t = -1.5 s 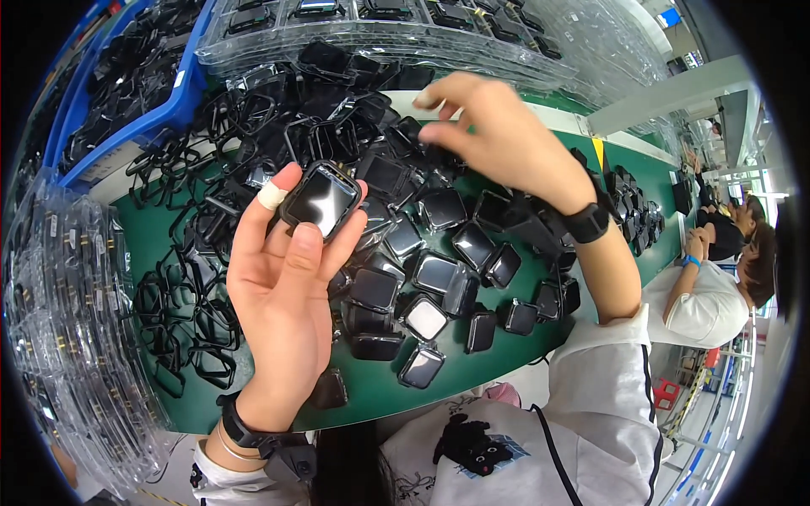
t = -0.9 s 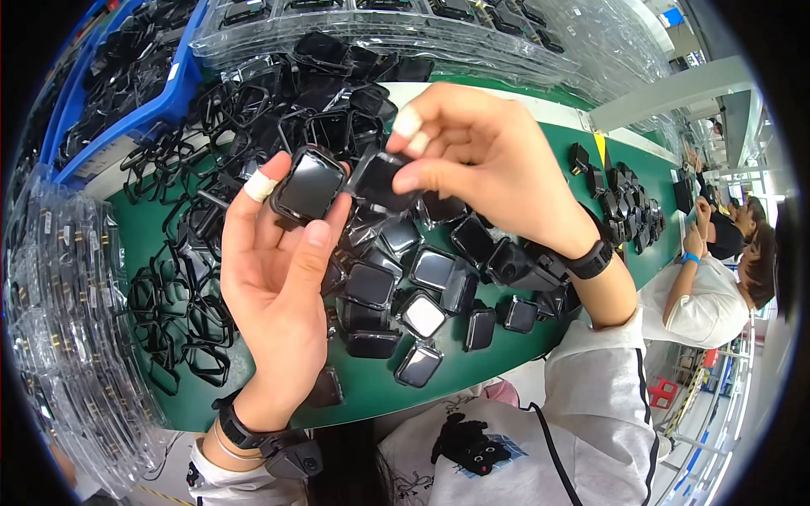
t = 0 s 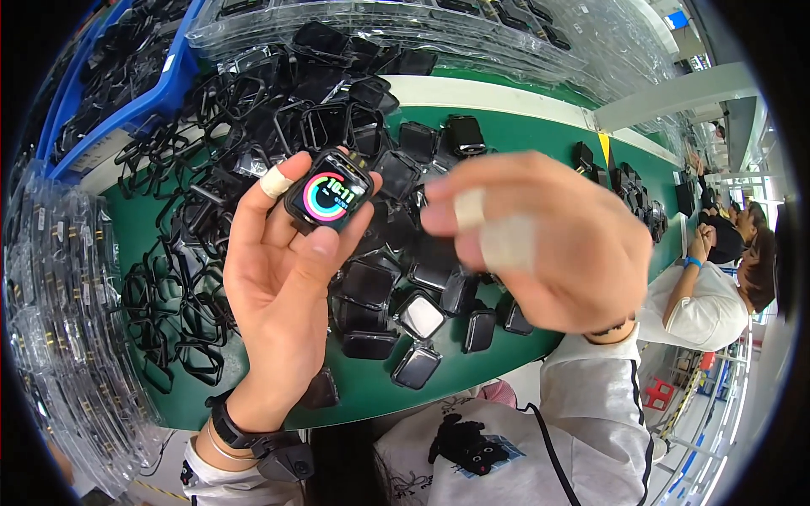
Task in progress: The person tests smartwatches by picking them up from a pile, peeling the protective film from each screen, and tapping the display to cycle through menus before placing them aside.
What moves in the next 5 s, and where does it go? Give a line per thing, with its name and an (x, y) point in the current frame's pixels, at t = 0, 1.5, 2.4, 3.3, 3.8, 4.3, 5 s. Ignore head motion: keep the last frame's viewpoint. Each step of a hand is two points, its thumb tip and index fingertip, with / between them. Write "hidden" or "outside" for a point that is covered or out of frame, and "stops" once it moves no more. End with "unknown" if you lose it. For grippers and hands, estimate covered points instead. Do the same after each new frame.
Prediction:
black smartwatch body: (330, 192) (402, 254) (410, 256) (383, 235) (395, 258) (402, 285) (372, 292)
dark glass screen cover: (433, 256) (406, 254) (413, 265) (385, 242) (393, 264) (399, 289) hidden
left hand: (325, 218)/(304, 151) (387, 278)/(412, 235) (410, 300)/(396, 201) (390, 262)/(360, 189) (376, 270)/(365, 225) (387, 285)/(383, 271) (371, 276)/(345, 269)
right hand: (484, 235)/(472, 236) (446, 265)/(461, 298) (426, 252)/(430, 222) (422, 260)/(412, 192) (417, 280)/(423, 231) (416, 292)/(426, 266) (396, 298)/(407, 279)

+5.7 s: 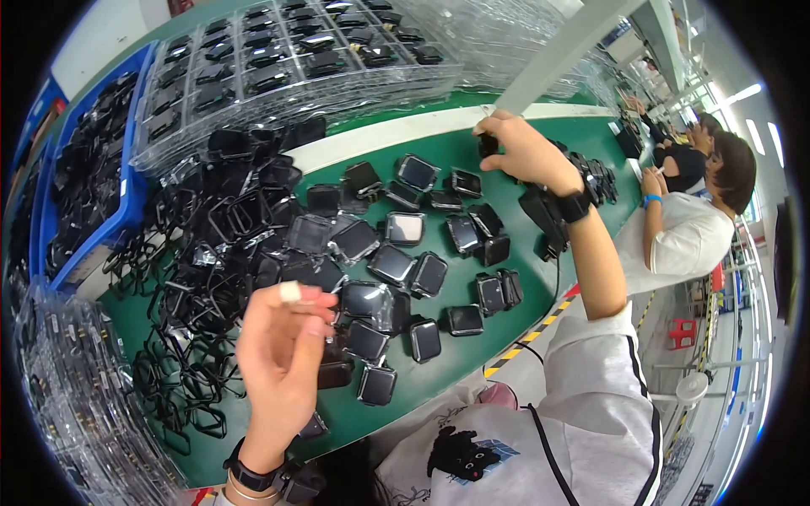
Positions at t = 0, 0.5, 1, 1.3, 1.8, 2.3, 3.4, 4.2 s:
black smartwatch body: (489, 147) (509, 165) stops
black smartwatch body: hidden (363, 310) (318, 283) (319, 287) (229, 267) (271, 273) (341, 303) (333, 303)
black plastic bezel frame: hidden (283, 193) (291, 280) (291, 288) (215, 272) (254, 276) (315, 296) (309, 296)
dark glass screen cover: hidden hidden hidden hidden (306, 236) (334, 291) (321, 300) (313, 303)
left hand: (321, 322)/(310, 286) (345, 329)/(332, 276) (306, 317)/(269, 257) (296, 313)/(266, 258) (211, 288)/(189, 247) (250, 293)/(233, 250) (332, 340)/(300, 260) (317, 321)/(283, 266)
right hand: (488, 168)/(474, 135) (308, 193)/(290, 190) (308, 260)/(295, 246) (298, 268)/(282, 247) (320, 247)/(300, 218) (370, 262)/(352, 268) (343, 302)/(327, 267) (334, 314)/(305, 269)

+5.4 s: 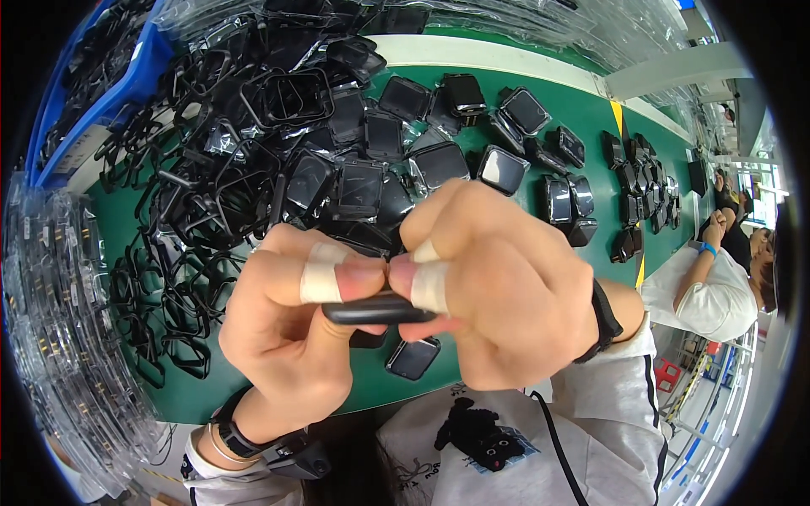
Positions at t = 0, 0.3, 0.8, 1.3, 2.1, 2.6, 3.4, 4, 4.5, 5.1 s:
black smartwatch body: (378, 309) (376, 265) (415, 374) (382, 280) (557, 224) (603, 208) stops
black plastic bezel frame: (378, 309) (376, 265) (379, 270) (382, 274) hidden hidden hidden hidden hidden hidden
dark glass screen cover: (378, 316) (376, 273) (379, 277) (382, 282) hidden hidden hidden hidden hidden hidden
black smartwatch body: hidden hidden hidden hidden hidden hidden (366, 253) (356, 218) (366, 233) (349, 241)
black plastic bezel frame: hidden hidden hidden hidden hidden hidden hidden hidden (316, 165) (334, 231)
left hand: (367, 288)/(360, 262) (374, 281)/(349, 222) (428, 379)/(388, 357) (392, 325)/(315, 220) (385, 306)/(337, 237) (372, 287)/(373, 244) (390, 264)/(397, 209) (361, 236)/(361, 177) (373, 250)/(373, 187) (332, 235)/(344, 162)
right hand: (426, 287)/(408, 268) (414, 309)/(409, 229) (401, 350)/(415, 329) (410, 297)/(399, 243) (454, 266)/(458, 240) (612, 157)/(622, 134) (353, 110)/(356, 94) (357, 159)/(336, 139) (334, 161)/(308, 122) (329, 209)/(305, 195)

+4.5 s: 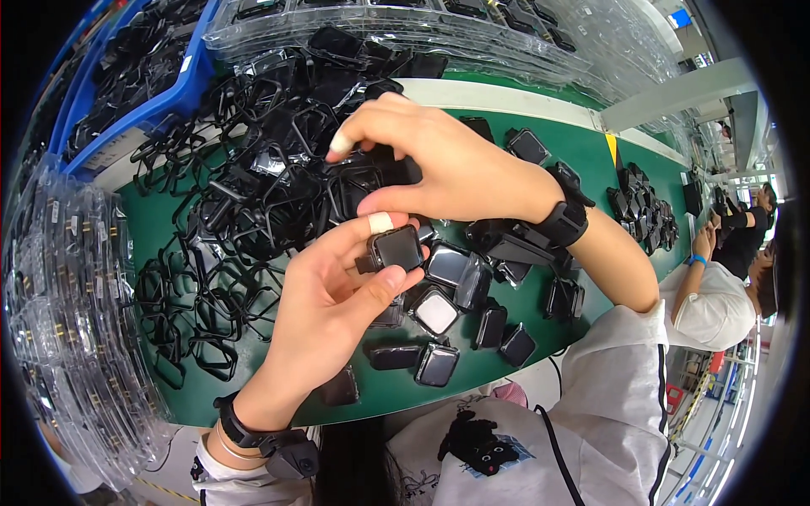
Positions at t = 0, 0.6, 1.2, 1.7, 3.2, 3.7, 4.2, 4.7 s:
black smartwatch body: (396, 250) (388, 254) (405, 270) (360, 222) (402, 248) (404, 250) (419, 263) (410, 228)
black plastic bezel frame: (353, 190) (377, 244) (405, 268) (360, 222) (402, 248) (404, 250) (419, 263) (410, 228)
dark glass screen cover: hidden hidden hidden (390, 128) (416, 259) (431, 282) (443, 297) hidden
left hand: (403, 264)/(402, 212) (377, 246)/(383, 189) (388, 272)/(405, 212) (356, 234)/(354, 174) (419, 296)/(391, 184) (430, 311)/(391, 192) (416, 299)/(409, 215) (416, 246)/(419, 190)
right hand: (368, 188)/(349, 152) (372, 226)/(357, 213) (424, 241)/(386, 208) (397, 120)/(389, 96) (448, 258)/(439, 214) (470, 302)/(501, 292) (493, 312)/(516, 315) unknown

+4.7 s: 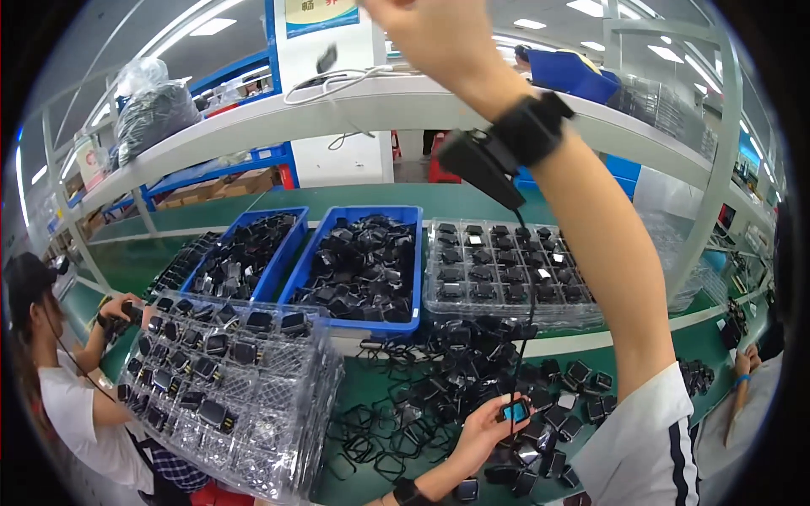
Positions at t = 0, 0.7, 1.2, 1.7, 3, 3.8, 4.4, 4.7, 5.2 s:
black smartwatch body: (514, 411) (499, 404) (499, 404) (515, 410) (517, 418) (533, 418) (536, 414) (532, 424) (511, 435)
black plastic bezel frame: (514, 411) (498, 405) (498, 405) (514, 413) (518, 423) (538, 416) (542, 411) hidden hidden
dark glass screen cover: hidden (518, 384) (537, 400) (537, 431) (520, 425) (538, 416) (542, 411) hidden hidden
left hand: (517, 417)/(518, 394) (499, 418)/(497, 386) (500, 417)/(493, 386) (510, 426)/(513, 391) (522, 442)/(523, 401) (534, 432)/(528, 422) (536, 428)/(535, 410) (520, 427)/(524, 409) (506, 443)/(506, 430)
right hand: outside (532, 389)/(519, 372) (540, 399)/(526, 396) (546, 437)/(558, 429) (529, 428)/(533, 406) (546, 415)/(546, 407) (546, 416)/(550, 401) (531, 443)/(532, 414) (527, 454)/(527, 446)

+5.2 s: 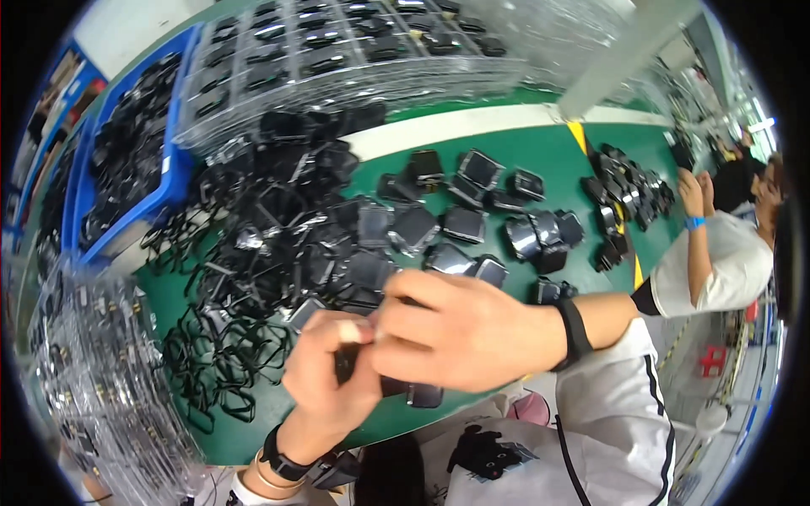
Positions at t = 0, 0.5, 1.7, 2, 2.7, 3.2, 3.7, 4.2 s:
black smartwatch body: (371, 331) (582, 277) (573, 274) stops
black smartwatch body: hidden hidden hidden hidden (373, 309) (284, 275) (270, 265) (284, 262)
black plastic bezel frame: hidden hidden hidden hidden (297, 207) (283, 272) (270, 265) (284, 262)
left hand: (376, 333)/(358, 323) (344, 331)/(336, 303) (340, 314)/(353, 307) (333, 306)/(337, 295) (383, 336)/(375, 260) (289, 302)/(264, 235) (265, 283)/(241, 231) (280, 277)/(266, 229)
right hand: (412, 359)/(407, 350) (585, 275)/(587, 256) (659, 374)/(667, 359) (462, 163)/(443, 142) (297, 227)/(294, 202) (305, 248)/(284, 220) (391, 144)/(380, 129) (425, 200)/(401, 168)

